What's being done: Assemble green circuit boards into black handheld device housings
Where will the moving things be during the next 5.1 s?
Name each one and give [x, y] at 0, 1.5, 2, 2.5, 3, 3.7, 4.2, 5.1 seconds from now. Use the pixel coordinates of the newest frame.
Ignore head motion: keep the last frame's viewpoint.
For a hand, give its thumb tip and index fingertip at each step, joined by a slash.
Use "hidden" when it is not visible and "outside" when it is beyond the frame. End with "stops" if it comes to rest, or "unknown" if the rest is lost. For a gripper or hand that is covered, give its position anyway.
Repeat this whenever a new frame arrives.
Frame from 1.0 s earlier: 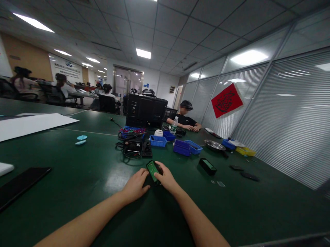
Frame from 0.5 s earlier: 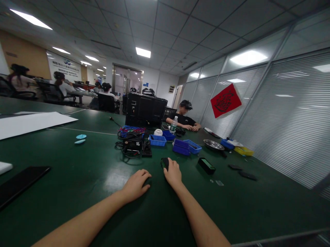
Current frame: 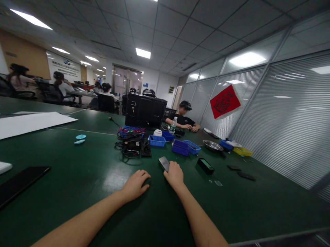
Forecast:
black handheld device housing: [164, 164] [145, 165] [137, 165] [114, 163] [96, 156] [89, 155] [101, 157] [148, 170]
left hand: [147, 186]/[151, 179] [148, 184]/[155, 175] [144, 182]/[145, 178] [118, 170]/[120, 163] [102, 162]/[101, 154] [95, 160]/[86, 158] [103, 164]/[97, 160] [151, 179]/[146, 165]
right hand: [167, 171]/[169, 165] [156, 166]/[152, 171] [160, 167]/[159, 170] [160, 168]/[158, 169] [160, 169]/[158, 169] stops

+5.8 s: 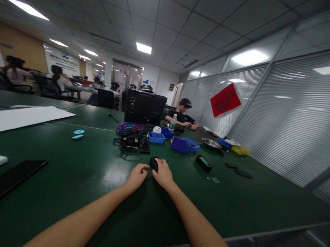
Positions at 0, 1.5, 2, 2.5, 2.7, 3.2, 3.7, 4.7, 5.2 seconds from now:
black handheld device housing: [154, 164] [175, 159] [175, 159] [183, 159] [191, 153] [168, 160] [168, 160] [161, 167] [158, 168]
green circuit board: hidden [172, 161] [179, 162] [186, 164] [190, 165] stops
left hand: [144, 172]/[150, 168] [146, 172]/[148, 169] [146, 172]/[148, 168] [147, 172]/[149, 169] [147, 172]/[149, 169] [147, 173]/[149, 169] [147, 173]/[149, 169] [158, 178]/[161, 165] [156, 177]/[159, 173]
right hand: [153, 171]/[155, 159] [175, 161]/[179, 157] [174, 160]/[179, 155] [182, 161]/[187, 159] [190, 156]/[198, 153] [172, 157]/[169, 159] [168, 165]/[172, 157] [168, 159]/[170, 167] [187, 165]/[193, 164]

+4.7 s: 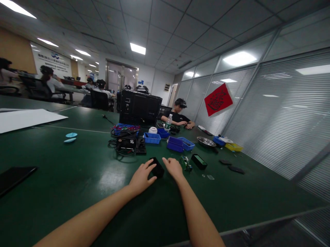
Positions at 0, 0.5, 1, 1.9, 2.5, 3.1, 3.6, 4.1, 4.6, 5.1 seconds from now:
black handheld device housing: [157, 167] [154, 168] [155, 169] [153, 171] [154, 173] [154, 173] [154, 174] [154, 173] stops
green circuit board: [186, 163] [185, 161] [172, 161] [173, 160] [171, 160] [162, 158] [157, 164] [155, 166] [154, 168] [152, 170]
left hand: [155, 178]/[157, 166] [152, 178]/[155, 173] [152, 178]/[155, 174] [150, 176]/[146, 156] [148, 177]/[147, 160] [148, 177]/[147, 159] [148, 177]/[147, 160] [148, 177]/[147, 160] [148, 177]/[147, 160] [145, 175]/[150, 166]
right hand: [164, 158]/[167, 167] [183, 163]/[189, 162] [175, 160]/[175, 161] [175, 165]/[175, 158] [173, 164]/[175, 159] [166, 162]/[164, 156] [162, 168]/[160, 162] [160, 172]/[158, 165] [159, 172]/[157, 166] [157, 173]/[155, 168]

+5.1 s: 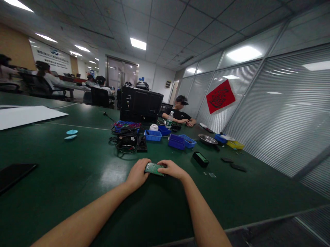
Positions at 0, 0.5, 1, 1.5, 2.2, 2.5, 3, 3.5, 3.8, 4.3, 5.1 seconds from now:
black handheld device housing: [155, 169] [155, 166] [161, 160] [160, 159] [152, 160] [154, 163] [147, 162] [148, 162] [146, 162] [136, 161] [107, 156]
left hand: [146, 172]/[152, 164] [151, 172]/[150, 162] [149, 172]/[149, 160] [149, 173]/[150, 160] [148, 171]/[148, 159] [145, 169]/[146, 158] [148, 165]/[145, 156] [149, 174]/[153, 166] [149, 173]/[152, 166] [140, 171]/[143, 163] [113, 167]/[114, 159]
right hand: [159, 170]/[156, 165] [160, 170]/[156, 162] [162, 165]/[163, 156] [162, 165]/[165, 154] [149, 171]/[151, 158] [164, 159]/[158, 157] [155, 164]/[151, 162] [157, 167]/[153, 165] [159, 166]/[156, 164] stops

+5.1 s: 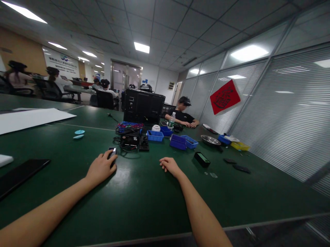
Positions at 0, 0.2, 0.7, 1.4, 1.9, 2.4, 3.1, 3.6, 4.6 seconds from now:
black handheld device housing: [111, 154] [96, 150] [86, 145] [89, 146] [104, 150] [115, 155] [151, 159] [151, 159] [176, 157]
left hand: [116, 164]/[117, 157] [103, 157]/[103, 151] [91, 154]/[91, 143] [94, 154]/[95, 145] [107, 157]/[109, 149] [118, 163]/[121, 154] [152, 176]/[157, 165] unknown
right hand: [162, 163]/[159, 162] [163, 163]/[160, 162] [162, 163]/[159, 162] [167, 163]/[162, 163] [163, 163]/[161, 168] [155, 160]/[156, 151] [157, 157]/[156, 149] [141, 171]/[141, 172] [173, 160]/[180, 158]

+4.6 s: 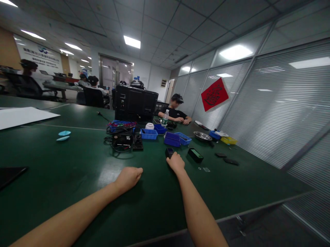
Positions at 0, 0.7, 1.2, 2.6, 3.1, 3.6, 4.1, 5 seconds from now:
black handheld device housing: [170, 154] [174, 145] [156, 157] [150, 169] stops
green circuit board: hidden [170, 155] [170, 155] [171, 153] [175, 153] [171, 155] [171, 153] [152, 157]
left hand: [138, 174]/[137, 179] [140, 173]/[138, 179] [141, 172]/[139, 177] [142, 174]/[143, 158] [142, 174]/[145, 161] [142, 174]/[145, 161] [142, 174]/[145, 161] [141, 173]/[142, 158]
right hand: [168, 158]/[174, 155] [173, 149]/[180, 143] [158, 156]/[159, 155] [169, 154]/[172, 150] [173, 153]/[176, 152] [173, 155]/[174, 154] [171, 155]/[177, 152] [158, 162]/[155, 154]

